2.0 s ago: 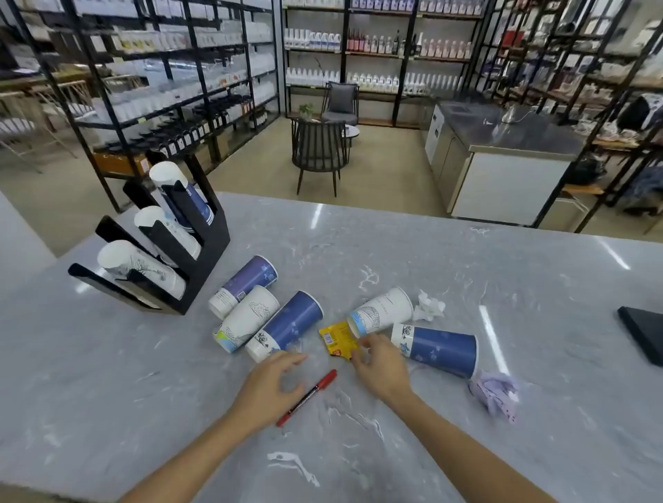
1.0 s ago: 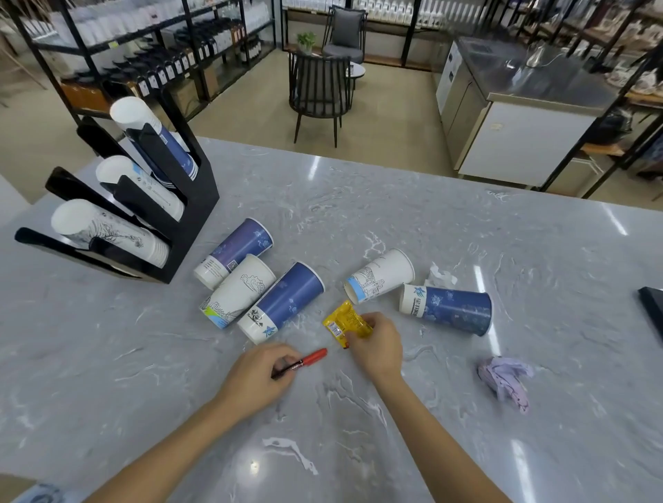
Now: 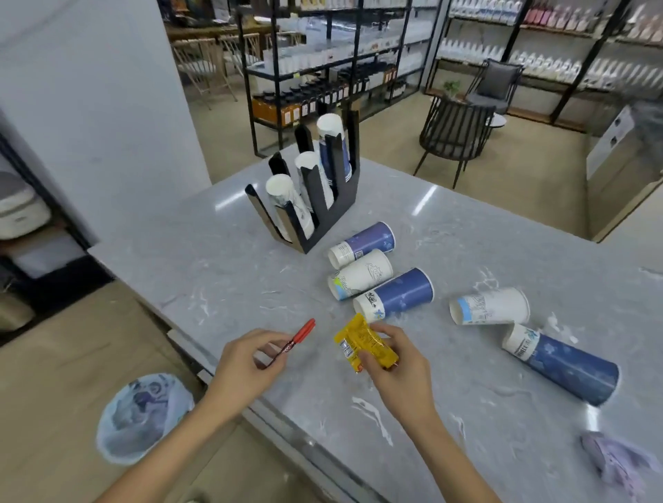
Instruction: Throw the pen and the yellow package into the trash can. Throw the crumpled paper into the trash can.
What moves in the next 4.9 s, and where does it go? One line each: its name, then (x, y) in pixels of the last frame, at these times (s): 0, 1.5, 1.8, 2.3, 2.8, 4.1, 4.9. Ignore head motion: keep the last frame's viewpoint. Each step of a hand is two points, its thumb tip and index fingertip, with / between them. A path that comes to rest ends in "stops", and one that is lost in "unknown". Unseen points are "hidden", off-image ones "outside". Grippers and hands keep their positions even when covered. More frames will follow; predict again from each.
red pen: (291, 343) (72, 424) (111, 432) (138, 422) (133, 413) hidden hidden
yellow package: (365, 344) (135, 413) (155, 424) (166, 424) (164, 418) stops
left hand: (283, 358)/(295, 341) (69, 434)/(69, 432) (109, 439)/(110, 436) (135, 429)/(138, 429) (124, 425)/(128, 412) (79, 398)/(94, 375) (271, 423)/(290, 386)
right hand: (365, 356)/(368, 332) (123, 411)/(123, 401) (143, 420)/(144, 413) (154, 421)/(155, 412) (142, 419)/(147, 410) (117, 396)/(130, 371) (307, 455)/(331, 422)

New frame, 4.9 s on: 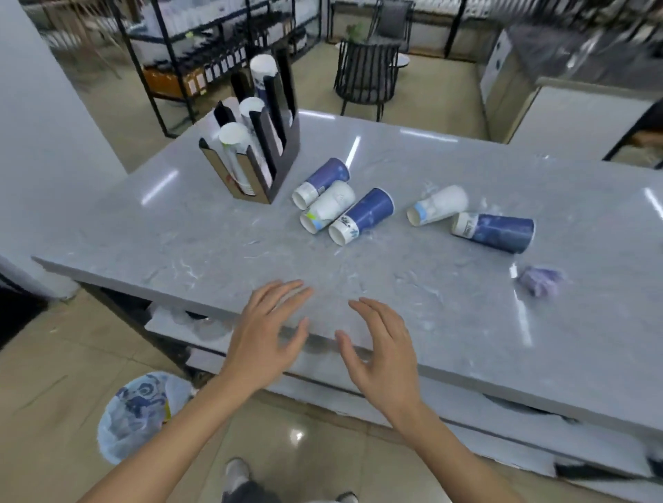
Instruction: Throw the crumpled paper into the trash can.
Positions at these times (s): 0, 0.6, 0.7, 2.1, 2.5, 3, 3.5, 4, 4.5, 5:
crumpled white paper: hidden (512, 196) (512, 196) (495, 202) (512, 177) (495, 213) (436, 288) (327, 356) (164, 406) (27, 446)
crumpled purple paper: (540, 281) (540, 281) (540, 281) (540, 272) (557, 258) (563, 269) (525, 324) (407, 355) (232, 363) (104, 389)
left hand: (305, 319)/(309, 291) (443, 241)/(452, 224) (455, 223)/(467, 207) (501, 211)/(503, 206) (521, 182)/(524, 177) (507, 222)/(508, 212) (450, 296)/(447, 281) (341, 360)/(339, 328) (183, 400)/(176, 382) (51, 438)/(42, 427)
right hand: (340, 333)/(351, 304) (494, 288)/(515, 268) (505, 280)/(527, 263) (519, 265)/(534, 256) (536, 248)/(553, 238) (543, 256)/(557, 247) (500, 313)/(514, 297) (381, 357)/(390, 331) (203, 379)/(214, 346) (73, 407)/(76, 378)

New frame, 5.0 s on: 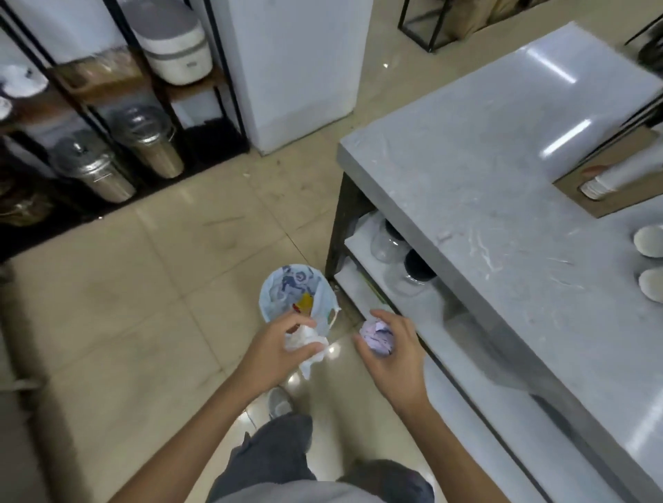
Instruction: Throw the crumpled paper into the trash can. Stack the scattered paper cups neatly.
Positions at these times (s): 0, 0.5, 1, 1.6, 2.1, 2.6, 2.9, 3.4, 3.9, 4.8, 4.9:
crumpled white paper: (308, 344) (278, 328) (281, 312) (286, 311) (291, 301) (291, 301) (291, 301) hidden hidden hidden hidden
crumpled purple paper: (377, 336) (328, 310) (312, 300) (301, 304) (302, 309) (302, 309) (302, 309) hidden hidden hidden hidden
left hand: (322, 348)/(317, 332) (287, 324)/(280, 318) (287, 309)/(279, 305) (290, 314)/(285, 304) (286, 310)/(281, 295) (280, 310)/(279, 294) (277, 325)/(279, 303) (317, 327)/(324, 302) (462, 299)/(476, 273) outside outside
right hand: (355, 340)/(371, 317) (310, 315)/(318, 294) (302, 305)/(306, 289) (294, 310)/(295, 292) (299, 302)/(300, 286) (299, 298)/(305, 279) (306, 308)/(315, 285) (363, 330)/(383, 305) (513, 335)/(543, 311) outside outside

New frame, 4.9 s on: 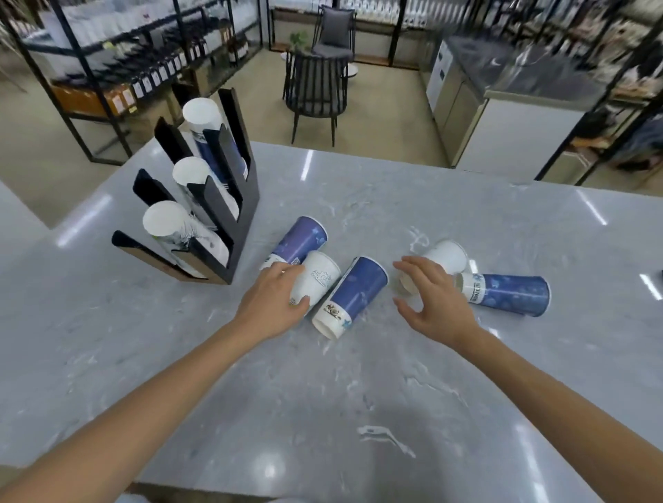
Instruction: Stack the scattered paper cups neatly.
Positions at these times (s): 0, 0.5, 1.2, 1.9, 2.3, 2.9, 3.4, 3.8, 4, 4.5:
white paper cup with green and blue base: (314, 279) (316, 283) (314, 280) (314, 280) (302, 288) (290, 304) (269, 340) (242, 359) (244, 360) (244, 354)
white paper cup with light blue base: (439, 262) (425, 276) (415, 249) (357, 272) (349, 280) (329, 296) (275, 310) (239, 327) stops
left hand: (305, 299)/(299, 267) (317, 306)/(307, 266) (304, 302)/(304, 255) (293, 307)/(310, 257) (274, 317)/(297, 268) (282, 332)/(294, 274) (278, 362)/(258, 311) (256, 366)/(226, 322) (256, 367)/(225, 322) (233, 396)/(196, 325)
right hand: (399, 301)/(401, 267) (431, 292)/(415, 258) (427, 267)/(409, 230) (360, 291)/(335, 239) (360, 306)/(343, 246) (329, 323)/(309, 279) (283, 334)/(257, 323) (249, 348)/(220, 343) (247, 348)/(219, 342) (281, 339)/(254, 311)

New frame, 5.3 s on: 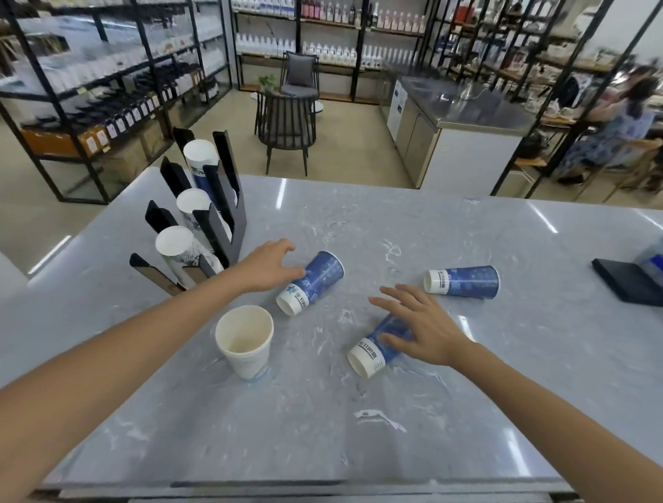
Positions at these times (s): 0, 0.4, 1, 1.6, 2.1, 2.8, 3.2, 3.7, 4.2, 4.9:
purplish blue paper cup: (311, 283) (314, 278) (313, 271) (328, 268) (358, 285) (399, 287) (399, 270) (394, 277) (389, 275) (412, 274)
blue paper cup with white base: (381, 345) (387, 319) (395, 306) (439, 258) (436, 274) (465, 275) (453, 260) (440, 267) (433, 268) (459, 266)
blue paper cup with white base: (462, 281) (462, 281) (462, 281) (462, 281) (462, 281) (462, 281) (462, 281) (459, 283) (452, 277) (452, 272)
left hand: (302, 273)/(294, 247) (316, 297)/(300, 273) (309, 296)/(303, 262) (320, 288)/(330, 245) (344, 298)/(358, 256) (389, 302)/(401, 260) (391, 285)/(401, 248) (390, 289)/(396, 258) (379, 285)/(393, 255) (403, 284)/(418, 251)
right hand: (380, 336)/(372, 300) (394, 342)/(369, 297) (398, 326)/(374, 292) (430, 288)/(422, 244) (411, 302)/(400, 253) (421, 313)/(411, 256) (486, 288)/(475, 242) (485, 300)/(474, 265) (481, 294)/(470, 257) (452, 295)/(440, 247)

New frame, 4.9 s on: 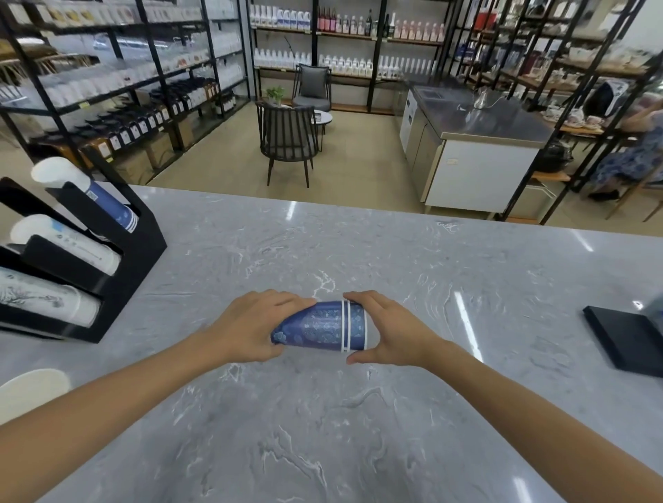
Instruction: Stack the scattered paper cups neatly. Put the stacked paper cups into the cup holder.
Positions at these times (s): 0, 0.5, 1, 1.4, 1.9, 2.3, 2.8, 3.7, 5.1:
white paper cup with green and blue base: (44, 433) (44, 433) (44, 433) (44, 433) (44, 433) (44, 433) (44, 433) (38, 406) outside
white paper cup with light blue base: (31, 392) (31, 392) (31, 392) (31, 392) (31, 392) (31, 392) (31, 392) (43, 373) outside
purplish blue paper cup: (307, 326) (294, 327) (272, 348) (258, 373) (252, 381) (253, 372) (253, 372) (253, 372) hidden
blue paper cup with white base: (346, 326) (333, 325) (276, 330) (255, 361) (245, 368) (249, 366) (254, 363) (254, 363) hidden
blue paper cup with white base: (358, 326) (342, 326) (286, 311) (259, 334) (246, 341) (232, 349) (232, 349) (232, 349) hidden
left hand: (285, 341)/(312, 297) (278, 349)/(301, 299) (276, 376)/(270, 319) (264, 399)/(252, 342) (254, 404)/(239, 350) (180, 381)/(185, 330) outside outside/(1, 389) outside
right hand: (347, 360)/(346, 293) (332, 360)/(333, 289) (293, 344)/(264, 328) (267, 364)/(236, 353) (247, 379)/(216, 362) (199, 367)/(173, 321) (65, 436)/(63, 363) (47, 437)/(81, 379) outside

